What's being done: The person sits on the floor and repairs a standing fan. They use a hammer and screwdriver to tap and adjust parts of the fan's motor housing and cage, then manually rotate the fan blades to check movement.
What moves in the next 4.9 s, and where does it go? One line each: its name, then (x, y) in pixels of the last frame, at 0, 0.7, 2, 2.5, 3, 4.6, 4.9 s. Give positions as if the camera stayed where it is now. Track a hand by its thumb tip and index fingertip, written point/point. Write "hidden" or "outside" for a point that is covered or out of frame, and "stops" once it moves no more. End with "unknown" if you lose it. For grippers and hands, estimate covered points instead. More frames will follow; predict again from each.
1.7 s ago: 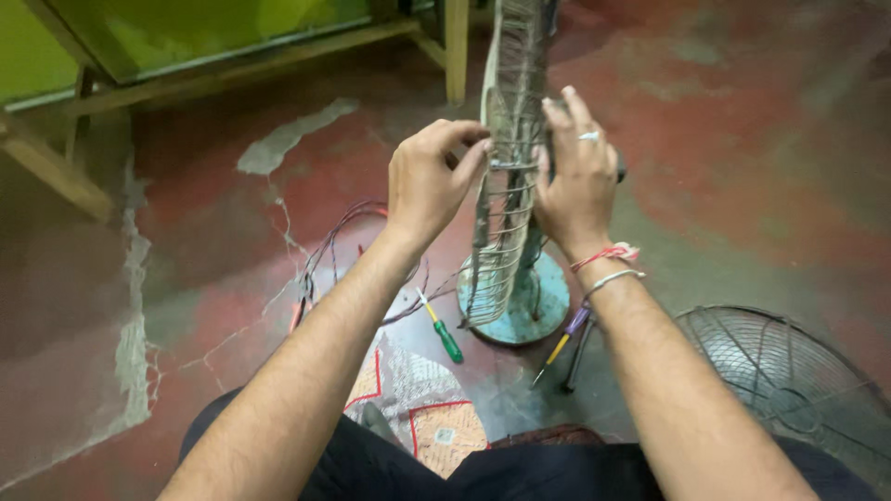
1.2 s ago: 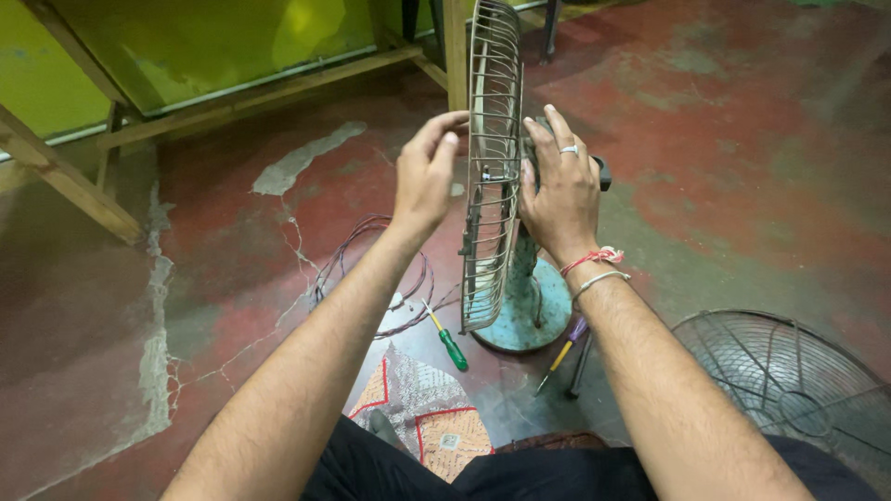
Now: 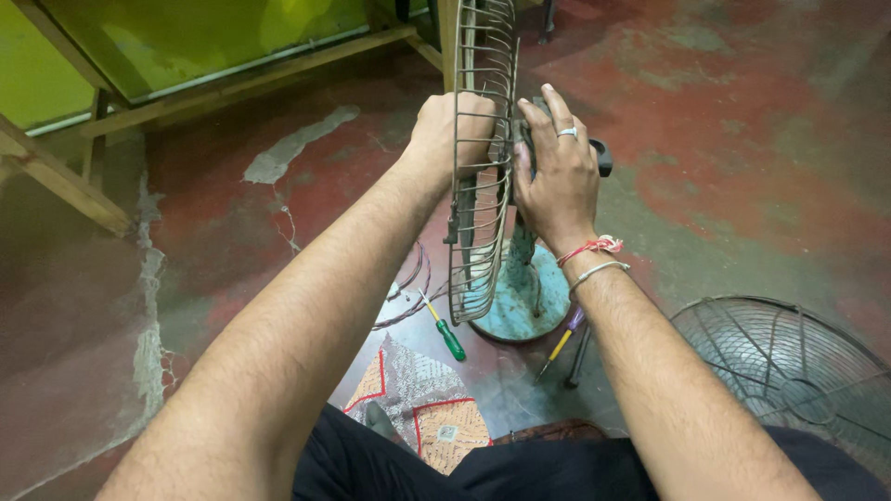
left hand: (488, 138)/(479, 130) (480, 149)/(474, 139) (481, 148)/(476, 142) (477, 147)/(478, 145) (455, 162)/(449, 152) (406, 261)/(405, 256) (419, 251)/(420, 245)

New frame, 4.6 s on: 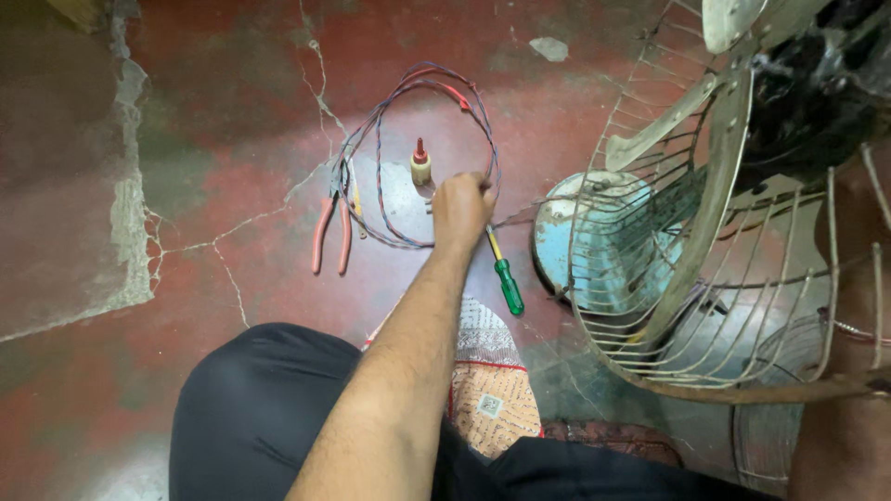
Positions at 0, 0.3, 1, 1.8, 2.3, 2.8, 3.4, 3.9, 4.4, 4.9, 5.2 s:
blue metal standing fan: hidden hidden (582, 241) (582, 241) (582, 241) (582, 241) (582, 241) (771, 172) (830, 169) (835, 188) (857, 226)
small dark metal nut: hidden hidden (417, 163) (254, 218) (268, 232) (261, 248) stops
left hand: (487, 196)/(486, 187) (517, 191)/(519, 182) (426, 176)/(426, 165) (253, 222)/(251, 214) (262, 238)/(250, 226) (256, 230)/(235, 210) outside unknown

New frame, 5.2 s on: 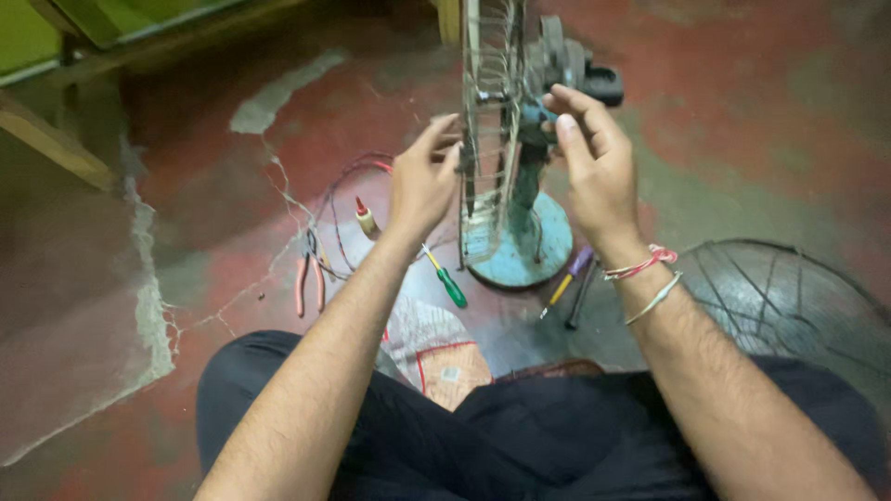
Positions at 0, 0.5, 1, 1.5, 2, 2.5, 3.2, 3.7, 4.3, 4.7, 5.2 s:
blue metal standing fan: (522, 139) (522, 139) (522, 139) (522, 139) (522, 139) (522, 139) (522, 139) (522, 139) (542, 141) (535, 143) (526, 146)
small hammer with black handle: (582, 292) (582, 292) (587, 292) (588, 294) (639, 232) (735, 94) (687, 117) outside outside outside outside
purple-handled screwdriver with yellow shaft: (569, 277) (569, 277) (577, 275) (582, 272) (632, 213) outside outside outside outside outside (579, 32)
left hand: (463, 153)/(456, 123) (469, 284)/(464, 290) (570, 283)/(565, 282) (571, 282)/(569, 281) (635, 234)/(615, 206) outside outside outside outside outside (478, 104)/(466, 109)
right hand: (567, 123)/(558, 95) (589, 251)/(599, 250) (592, 280)/(604, 283) (582, 276)/(601, 287) (621, 238)/(624, 250) (718, 115)/(716, 114) (677, 133)/(680, 132) outside/(683, 36) outside outside outside

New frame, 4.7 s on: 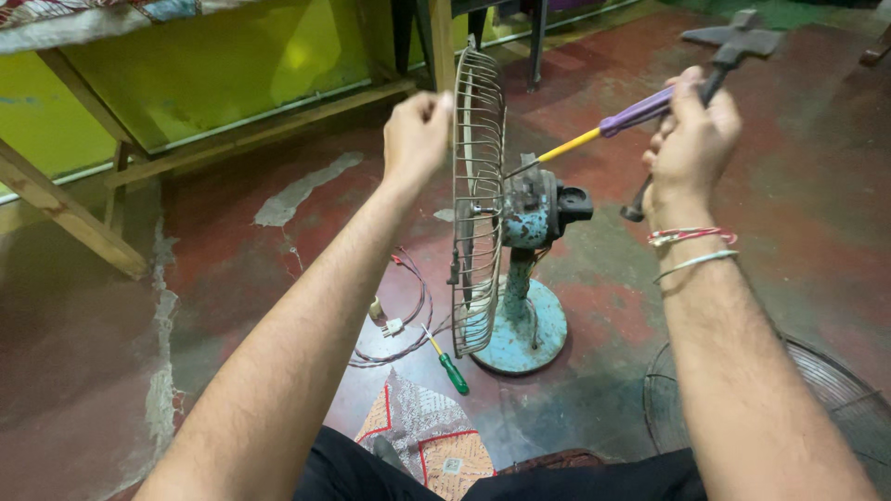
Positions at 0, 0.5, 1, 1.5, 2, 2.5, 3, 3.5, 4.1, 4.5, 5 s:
small hammer with black handle: (710, 86) (621, 113) (606, 120) (605, 116) (604, 123) (623, 138) (666, 108) (657, 118) (652, 117) (659, 121) (647, 126)
purple-handled screwdriver with yellow shaft: (607, 128) (546, 153) (536, 160) (538, 157) (548, 148) (553, 132) stops
left hand: (452, 97)/(450, 108) (472, 200)/(462, 203) (467, 215)/(465, 205) (438, 114)/(436, 119) (541, 131)/(536, 120) (549, 157)/(530, 139) (551, 153)/(527, 134) stops
right hand: (693, 69)/(672, 91) (597, 100)/(599, 116) (575, 109)/(590, 121) (567, 107)/(589, 112) (565, 114)/(586, 121) (633, 134)/(606, 137) (648, 115)/(659, 87) (642, 129)/(649, 113) (641, 128)/(645, 111) (644, 127)/(650, 121) (644, 124)/(649, 109)

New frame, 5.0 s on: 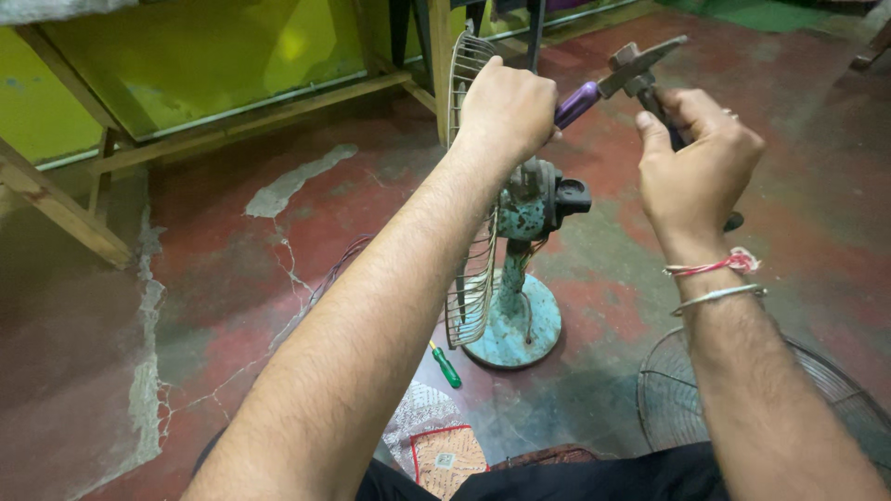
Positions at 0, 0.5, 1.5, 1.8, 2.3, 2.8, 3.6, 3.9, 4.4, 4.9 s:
small hammer with black handle: (660, 114) (664, 105) (660, 104) (661, 106) (649, 94) (598, 105) (603, 108) (603, 114) (601, 122) (598, 127)
purple-handled screwdriver with yellow shaft: (561, 117) (562, 114) (561, 115) (561, 118) (562, 120) (544, 148) (550, 145) (548, 150) (545, 155) (543, 158)
left hand: (558, 140)/(530, 119) (557, 140)/(531, 120) (554, 137)/(530, 119) (554, 139)/(530, 119) (557, 142)/(530, 123) (551, 114)/(540, 107) (444, 104)/(466, 124) (462, 140)/(462, 149) (468, 199)/(470, 188) (466, 218)/(471, 195)
right hand: (657, 111)/(663, 97) (651, 115)/(660, 107) (647, 113)/(656, 100) (647, 115)/(656, 91) (610, 87)/(620, 89) (574, 96)/(586, 116) (573, 93)/(592, 113) (574, 101)/(594, 120) (571, 107)/(592, 127) (568, 109)/(590, 128)

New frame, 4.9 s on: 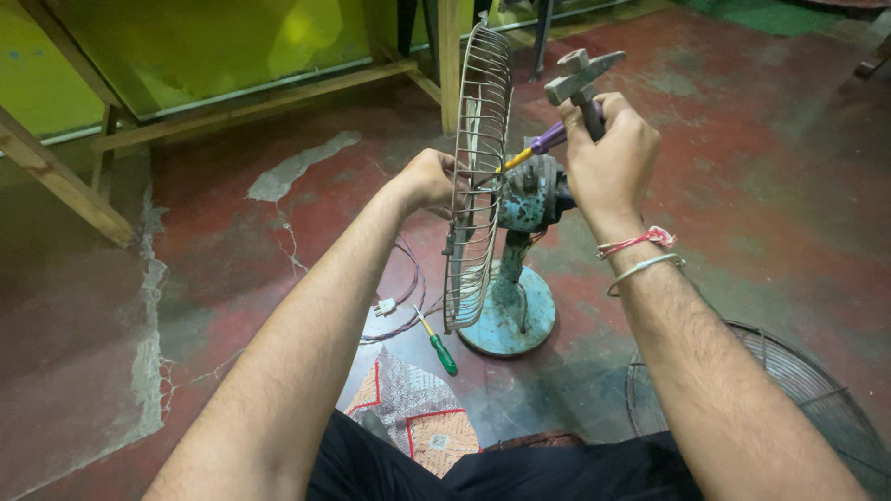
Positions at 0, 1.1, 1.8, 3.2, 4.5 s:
small hammer with black handle: (593, 117) (592, 104) (592, 101) (618, 94) (653, 99)
purple-handled screwdriver with yellow shaft: (539, 146) (539, 140) (538, 138) (555, 121) (553, 116)
left hand: (463, 204)/(470, 182) (565, 15)/(552, 19) (537, 125)/(537, 119) (543, 126)/(525, 116) (532, 116)/(526, 115)
right hand: (564, 98)/(585, 118) (565, 94)/(583, 111) (563, 92)/(584, 107) (626, 90)/(603, 108) (641, 100)/(638, 101)

